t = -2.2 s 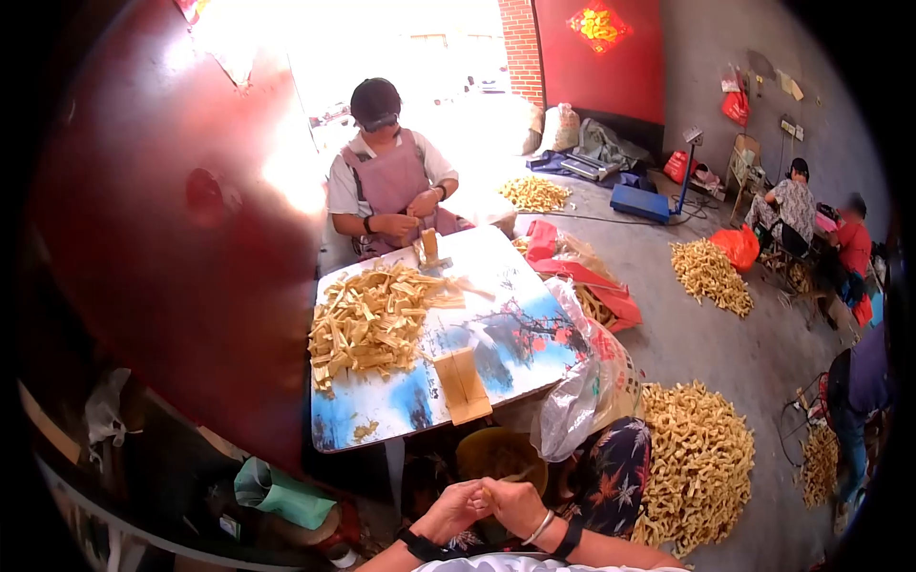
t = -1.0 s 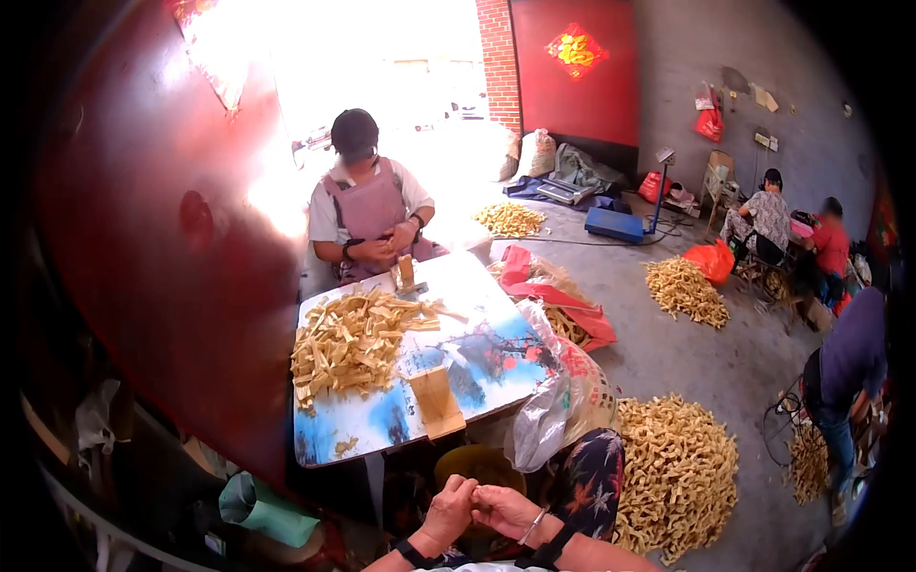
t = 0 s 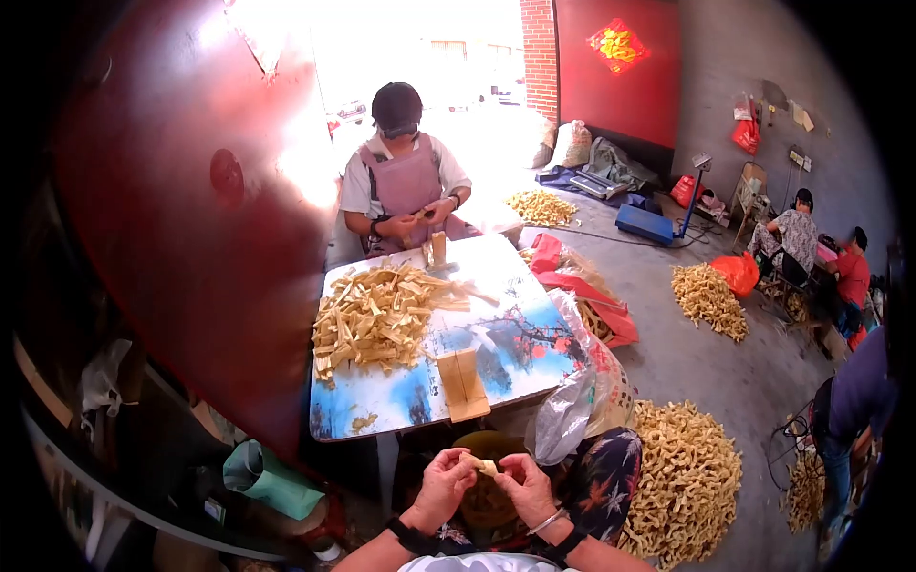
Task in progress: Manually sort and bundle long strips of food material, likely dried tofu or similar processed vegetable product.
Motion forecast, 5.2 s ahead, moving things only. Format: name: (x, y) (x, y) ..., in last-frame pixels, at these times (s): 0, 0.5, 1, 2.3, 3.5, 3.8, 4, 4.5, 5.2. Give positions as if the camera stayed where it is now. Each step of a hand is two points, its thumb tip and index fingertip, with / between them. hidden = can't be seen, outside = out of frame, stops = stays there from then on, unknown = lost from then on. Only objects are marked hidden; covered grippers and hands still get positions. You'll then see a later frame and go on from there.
long pale yellow dried tofu strip: (482, 465) (490, 457) (496, 473) (461, 371) (489, 476) (496, 484) (501, 490) (492, 483) (492, 478)
left hand: (469, 458)/(470, 451) (484, 473)/(486, 465) (484, 486)/(487, 496) (445, 370)/(445, 376) (491, 480)/(493, 475) (483, 491)/(493, 489) (490, 494)/(499, 486) (486, 486)/(491, 476) (487, 481)/(483, 477)
right hand: (497, 476)/(502, 465) (491, 461)/(487, 460) (494, 455)/(502, 455) (476, 369)/(480, 367) (499, 485)/(501, 477) (506, 489)/(493, 474) (507, 481)/(503, 463) (497, 479)/(495, 478) (493, 485)/(498, 484)

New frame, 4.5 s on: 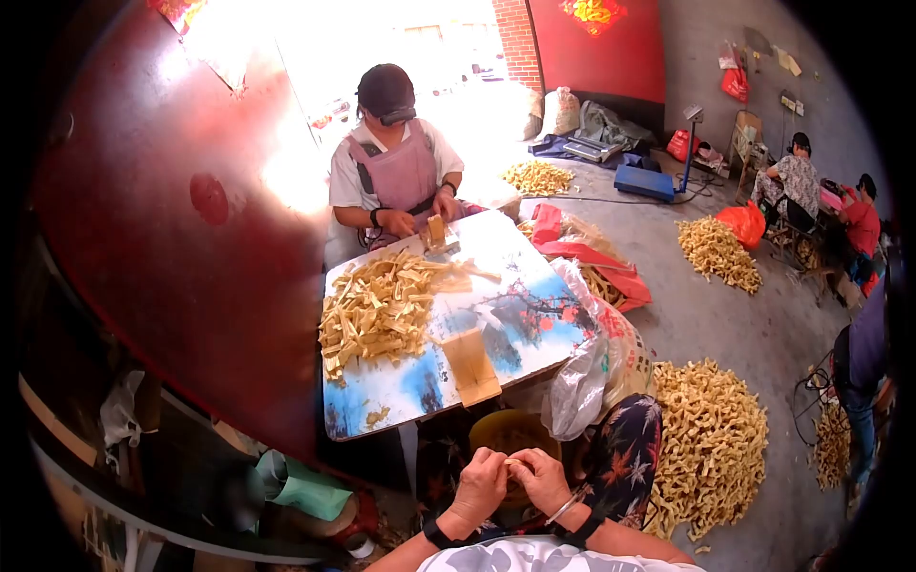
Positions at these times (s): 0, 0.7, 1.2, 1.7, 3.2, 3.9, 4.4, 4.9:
long pale yellow dried tofu strip: (510, 465) (509, 460) (497, 440) (508, 444) (499, 416) (520, 471) (502, 484) (500, 480)
left hand: (504, 468)/(508, 458) (503, 464)/(499, 461) (501, 450)/(504, 439) (497, 459)/(500, 460) (494, 429)/(495, 422) (507, 474)/(509, 465) (488, 453)/(500, 457) (500, 462)/(501, 459)
right hand: (514, 461)/(513, 460) (510, 467)/(516, 465) (511, 460)/(517, 460) (501, 452)/(501, 452) (487, 419)/(488, 411) (524, 453)/(523, 451) (521, 470)/(527, 468) (509, 498)/(514, 486)

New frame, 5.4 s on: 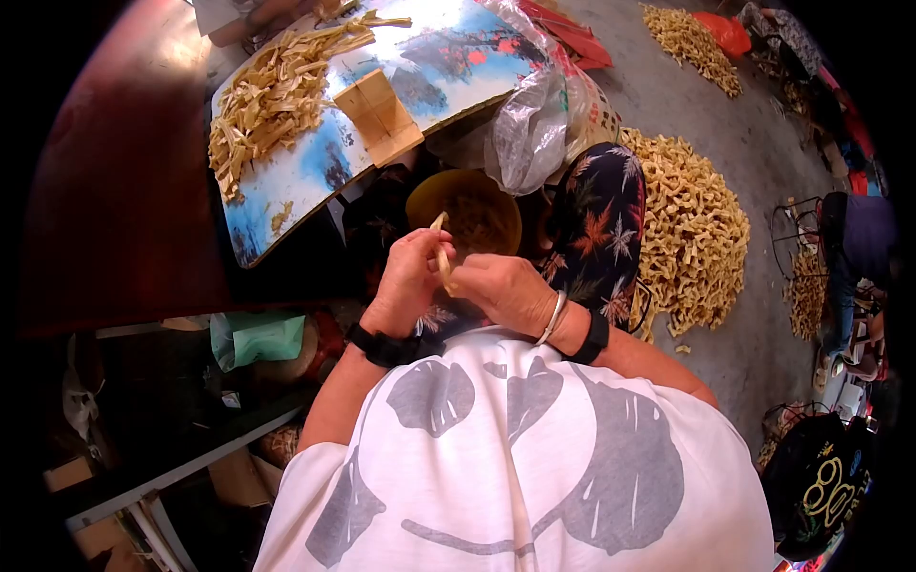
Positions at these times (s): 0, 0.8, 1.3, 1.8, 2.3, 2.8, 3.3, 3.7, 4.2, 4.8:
long pale yellow dried tofu strip: (444, 262) (457, 243) (451, 246) (447, 228) (428, 216) (434, 239) (432, 235) (434, 224) (426, 218) (390, 143)
left hand: (436, 231)/(444, 235) (453, 245)/(462, 232) (441, 240)/(444, 209) (433, 230)/(436, 228) (409, 221)/(414, 213) (428, 236)/(434, 223) (417, 237)/(418, 240) (419, 240)/(419, 239) (413, 229)/(410, 223) (383, 169)/(383, 161)
right hand: (460, 291)/(465, 282) (473, 234)/(475, 230) (452, 228)/(457, 225) (452, 217)/(443, 224) (450, 223)/(455, 225) (429, 227)/(431, 219) (425, 235)/(429, 234) (426, 235)/(432, 226) (423, 221)/(433, 224) (398, 113)/(393, 128)

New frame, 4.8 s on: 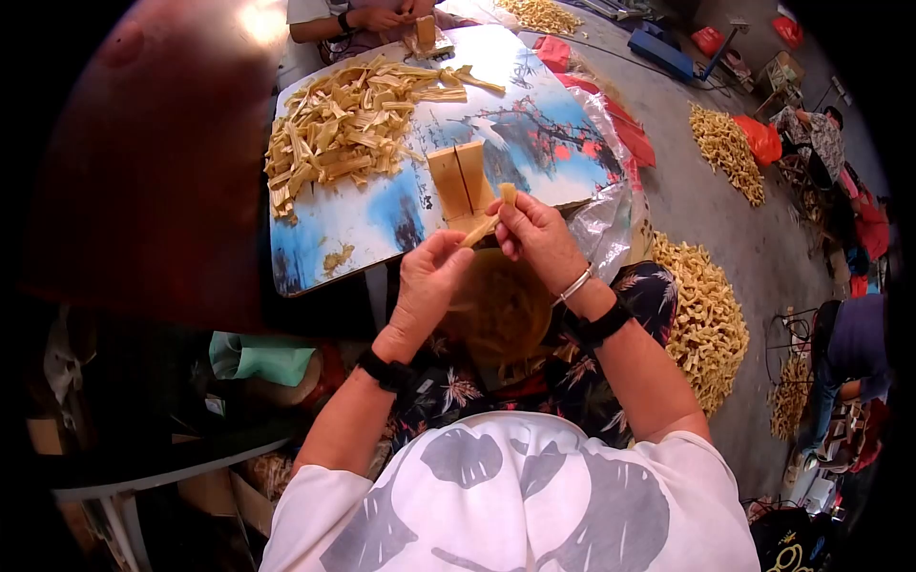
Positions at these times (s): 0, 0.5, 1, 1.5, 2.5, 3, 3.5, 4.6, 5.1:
long pale yellow dried tofu strip: (482, 229) (450, 169) (472, 240) (496, 324) (533, 321) (532, 312) (515, 290) (489, 242) (455, 171)
left hand: (468, 251)/(467, 242) (437, 177)/(443, 183) (494, 263)/(500, 254) (501, 323)/(508, 326) (535, 318)/(548, 307) (527, 314)/(526, 309) (516, 305)/(518, 289) (465, 260)/(463, 254) (440, 176)/(440, 183)
right hand: (501, 203)/(489, 215) (482, 171)/(487, 167) (492, 267)/(494, 251) (496, 361)/(491, 352) (540, 312)/(523, 315) (537, 311)/(529, 316) (522, 329)/(529, 329) (507, 224)/(500, 234) (483, 170)/(487, 166)

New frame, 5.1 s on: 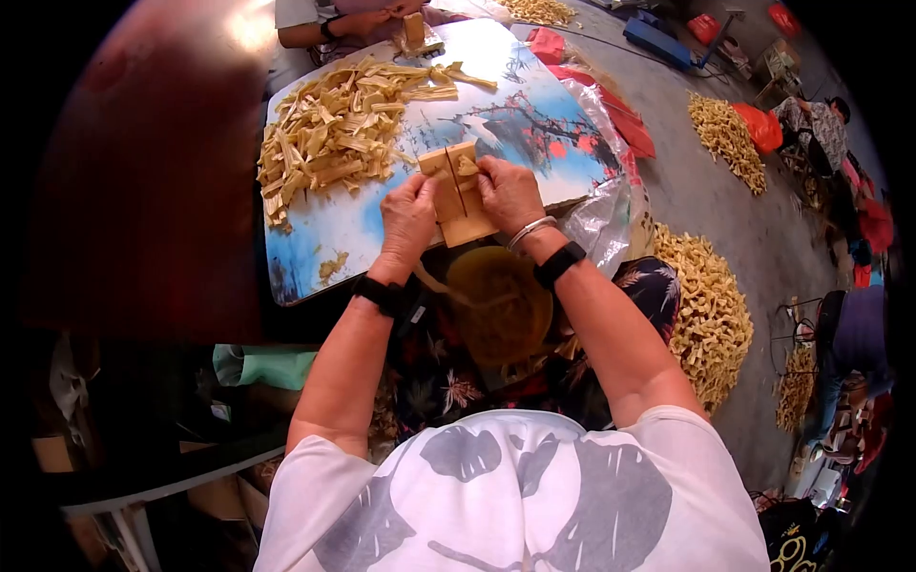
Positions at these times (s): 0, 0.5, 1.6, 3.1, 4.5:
long pale yellow dried tofu strip: (447, 173) (462, 265) (527, 347) (497, 328) (494, 334)
left hand: (432, 179)/(432, 185) (467, 268)/(461, 264) (520, 348)/(524, 343) (482, 320)/(483, 316) (488, 344)/(493, 335)
right hand: (475, 171)/(479, 167) (471, 306)/(484, 273) (528, 340)/(527, 337) (507, 340)/(508, 325) (501, 309)/(507, 316)

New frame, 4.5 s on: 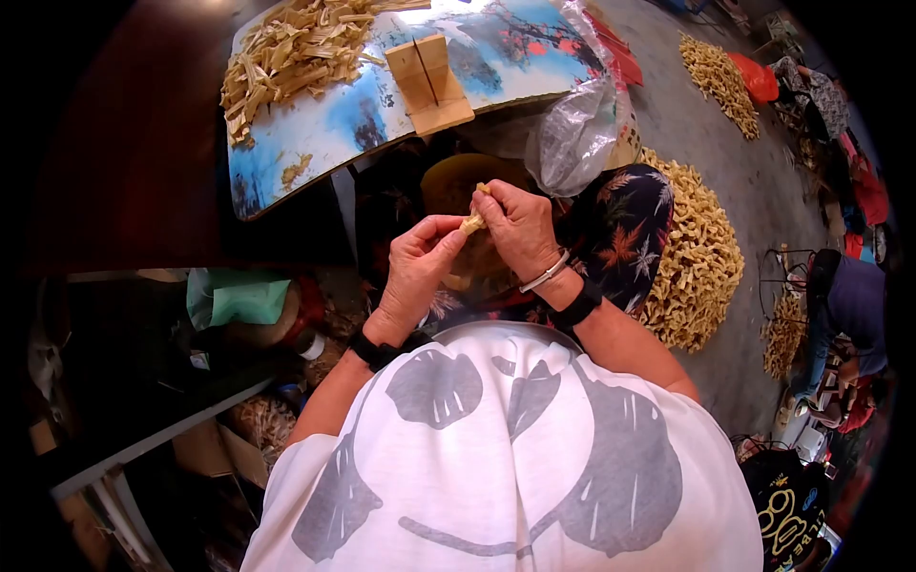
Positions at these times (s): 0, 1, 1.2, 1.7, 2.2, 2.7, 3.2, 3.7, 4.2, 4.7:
long pale yellow dried tofu strip: (471, 223) (429, 61) (426, 67) (441, 131) (458, 250) (493, 235) (493, 232) (487, 210) (463, 198) (475, 213)
left hand: (464, 233)/(470, 224) (405, 71)/(405, 78) (402, 71)/(404, 77) (443, 143)/(444, 132) (461, 212)/(475, 223) (467, 236)/(486, 210) (483, 227)/(505, 211) (489, 222)/(484, 218) (465, 205)/(470, 192) (470, 222)/(475, 230)
right hand: (477, 195)/(484, 204) (452, 50)/(459, 50) (446, 64)/(453, 62) (460, 152)/(469, 122) (460, 254)/(455, 239) (497, 215)/(503, 221) (498, 222)/(488, 220) (497, 208)/(493, 212) (481, 224)/(491, 223) (471, 191)/(473, 189)

